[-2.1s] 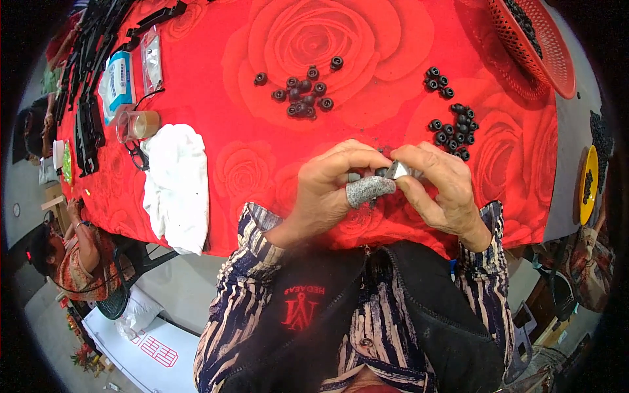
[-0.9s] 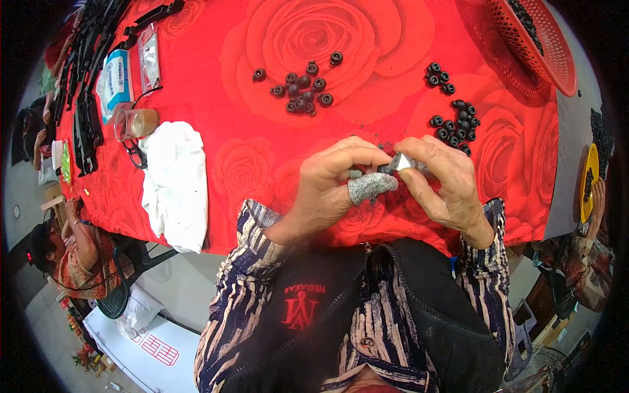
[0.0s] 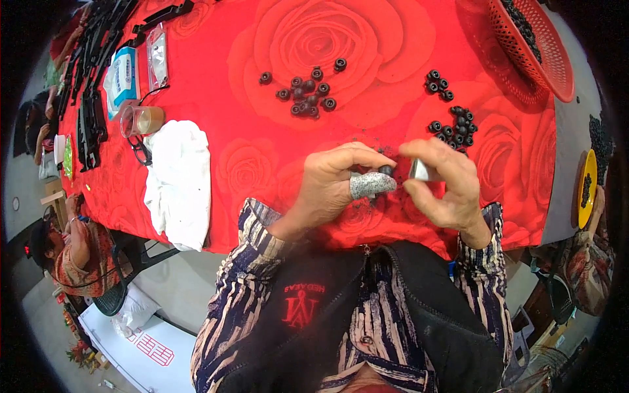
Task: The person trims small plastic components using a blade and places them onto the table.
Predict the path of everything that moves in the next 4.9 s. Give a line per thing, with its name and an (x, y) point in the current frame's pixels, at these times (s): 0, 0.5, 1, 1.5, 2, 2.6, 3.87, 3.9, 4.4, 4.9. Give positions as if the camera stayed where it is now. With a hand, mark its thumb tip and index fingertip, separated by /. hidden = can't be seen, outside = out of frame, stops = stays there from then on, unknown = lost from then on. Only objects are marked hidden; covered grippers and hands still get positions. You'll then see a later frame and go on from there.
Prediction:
small metal blade: (419, 170) (409, 190) (409, 194) (422, 179) (409, 192) (410, 191) (434, 122) (433, 120) (415, 184) (420, 189)
small round black plastic component: (386, 171) (387, 172) (388, 178) (384, 171) (384, 171) (382, 163) hidden hidden (288, 86) (288, 86)
small round black plastic component: hidden hidden hidden hidden hidden hidden hidden hidden (399, 165) (396, 183)
left hand: (385, 183)/(387, 164) (380, 176)/(389, 167) (382, 181)/(387, 171) (383, 189)/(385, 162) (371, 170)/(382, 161) (380, 171)/(383, 154) (346, 121)/(342, 103) (361, 130)/(360, 114) (382, 165)/(393, 163) (384, 182)/(394, 179)
right hand: (412, 179)/(407, 150) (402, 193)/(395, 163) (407, 193)/(391, 164) (413, 188)/(404, 158) (409, 192)/(392, 162) (412, 189)/(392, 158) (431, 123)/(440, 115) (431, 122)/(441, 116) (396, 175)/(398, 155) (395, 196)/(394, 174)

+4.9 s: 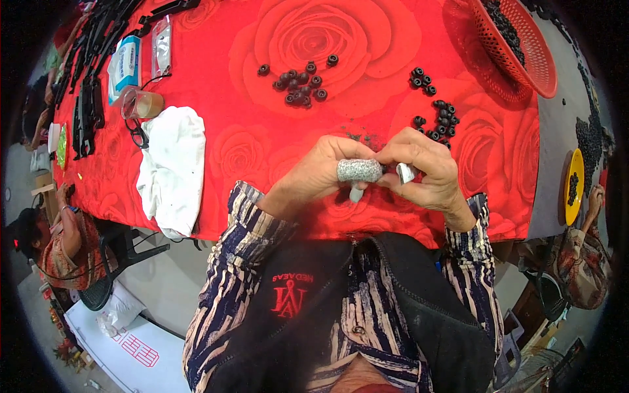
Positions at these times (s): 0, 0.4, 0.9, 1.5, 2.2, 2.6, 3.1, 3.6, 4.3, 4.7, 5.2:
small metal blade: (405, 173) (402, 187) (405, 183) (414, 158) (392, 156) (390, 156) (392, 154) (389, 154) (387, 149) (395, 155) (390, 183)
small round black plastic component: (382, 168) (381, 181) (380, 165) (376, 165) (375, 164) (376, 161) (377, 159) (374, 154) (374, 155) (375, 155) (377, 162)
left hand: (371, 166)/(380, 166) (375, 181)/(381, 183) (373, 166)/(378, 164) (374, 179)/(378, 158) (375, 180)/(378, 157) (374, 175)/(378, 155) (375, 172)/(378, 153) (371, 163)/(372, 146) (373, 166)/(374, 149) (371, 164)/(374, 146) (361, 161)/(373, 156)
right hand: (381, 181)/(380, 158) (379, 195)/(379, 171) (380, 177)/(382, 156) (406, 173)/(400, 140) (393, 166)/(390, 140) (392, 164)/(389, 141) (393, 162)/(390, 142) (390, 163)/(386, 144) (392, 157)/(386, 138) (390, 166)/(387, 142) (380, 176)/(382, 154)

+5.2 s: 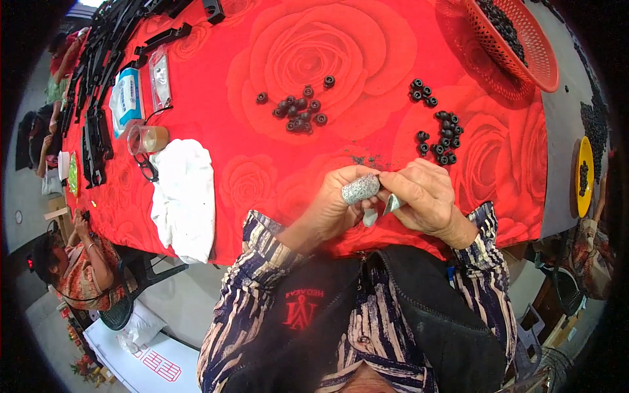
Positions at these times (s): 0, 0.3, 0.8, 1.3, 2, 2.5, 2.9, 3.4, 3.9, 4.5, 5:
small metal blade: (393, 203) (399, 193) (394, 196) (408, 182) (413, 197) (412, 195) (415, 196) (414, 206) (418, 217) (400, 171) (394, 171)
small round black plastic component: (380, 183) (383, 190) (380, 192) (383, 180) (384, 195) (386, 190) (387, 191) (387, 192) (380, 182) stops
left hand: (364, 183)/(376, 175) (368, 187)/(379, 185) (368, 187)/(384, 196) (369, 175)/(382, 189) (373, 190)/(382, 203) (374, 186)/(385, 190) (374, 188)/(383, 191) (376, 190)/(386, 187) (376, 192)/(383, 178) (375, 189)/(382, 171) (375, 188)/(382, 173)
right hand: (384, 195)/(383, 176) (387, 202)/(382, 179) (383, 203)/(383, 183) (382, 191)/(386, 175) (384, 207)/(386, 190) (385, 202)/(384, 183) (385, 202)/(383, 184) (387, 197)/(383, 179) (387, 198)/(390, 182) (401, 181)/(394, 156) (396, 179)/(390, 155)

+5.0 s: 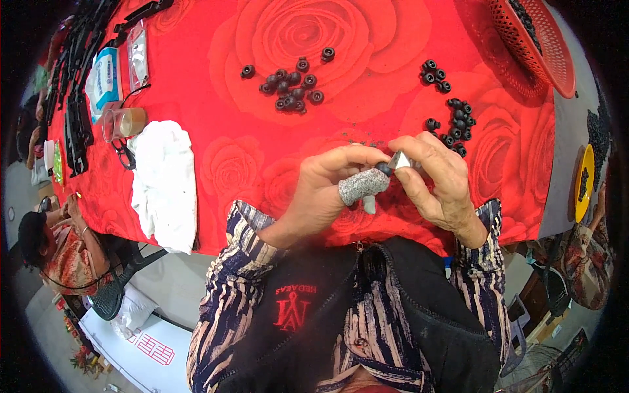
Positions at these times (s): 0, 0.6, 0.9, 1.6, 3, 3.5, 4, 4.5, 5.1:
small metal blade: (400, 161) (399, 159) (397, 160) (400, 181) (397, 156) (388, 171) (389, 156) (368, 161) (382, 150)
small round black plastic component: (384, 169) (382, 166) (383, 166) (388, 174) (382, 164) (363, 147) (250, 69) hidden hidden
handful of round black plastic components: (291, 88) (291, 88) (291, 88) (291, 88) (291, 88) (291, 88) (291, 88) (305, 84) (296, 99)
left hand: (377, 179)/(386, 162) (377, 177)/(386, 159) (374, 173)/(386, 161) (373, 173)/(389, 166) (374, 173)/(385, 158) (355, 153)/(366, 143) (265, 85)/(253, 72) (338, 75)/(313, 38) (328, 97)/(318, 77)
right hand: (401, 170)/(397, 143) (399, 167)/(395, 144) (397, 168)/(395, 147) (389, 184)/(387, 156) (400, 166)/(399, 144) (394, 176)/(388, 160) (387, 165)/(387, 146) (371, 169)/(372, 151) (381, 152)/(378, 136)

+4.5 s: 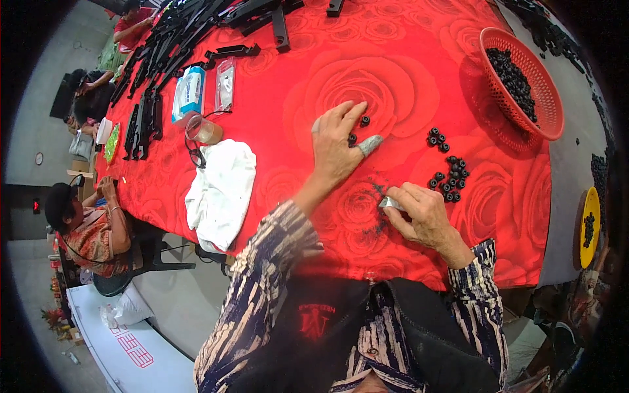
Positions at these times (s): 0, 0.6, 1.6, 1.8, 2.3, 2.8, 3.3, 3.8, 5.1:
small metal blade: (388, 203) (399, 195) (405, 184) (408, 181) (416, 174) (419, 174) (424, 171) (415, 171) (397, 187)
handful of round black plastic components: (351, 140) (343, 149) (278, 222) hidden hidden hidden hidden hidden hidden
left hand: (374, 137)/(360, 107) (365, 153)/(360, 137) (296, 217)/(291, 211) (290, 226)/(283, 220) (287, 235)/(281, 231) (279, 240)/(273, 235) (259, 249)/(260, 244) (307, 243)/(299, 234) (305, 256)/(301, 256)
right hand: (389, 210)/(391, 195) (399, 197)/(397, 184) (405, 188)/(404, 177) (408, 184)/(407, 174) (418, 176)/(417, 167) (419, 177)/(417, 167) (426, 173)/(424, 163) (426, 175)/(426, 165) (398, 193)/(402, 179)

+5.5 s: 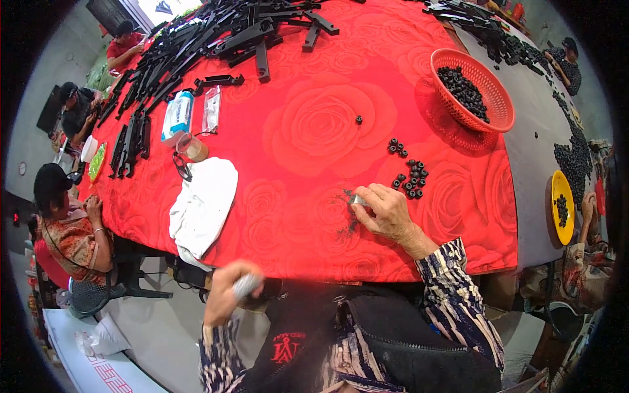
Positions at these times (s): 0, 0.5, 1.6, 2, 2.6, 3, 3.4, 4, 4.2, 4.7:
small metal blade: (358, 200) (361, 200) (349, 208) (348, 205) (358, 205) (353, 201) (375, 181) (368, 178) (343, 206) (359, 184)
small round black plastic component: (359, 120) (359, 120) (359, 120) (359, 120) (359, 120) (359, 120) (352, 167) (286, 145) (290, 155) (335, 163)
left hand: (256, 278)/(259, 279) (372, 118)/(356, 111) (333, 292)/(327, 283) unknown
right hand: (355, 207)/(359, 194) (361, 205)/(365, 195) (350, 213)/(353, 202) (347, 212)/(351, 201) (359, 209)/(358, 198) (352, 207)/(351, 196) (372, 185)/(374, 175) (371, 184)/(367, 172) (349, 210)/(343, 201) (363, 191)/(355, 179)

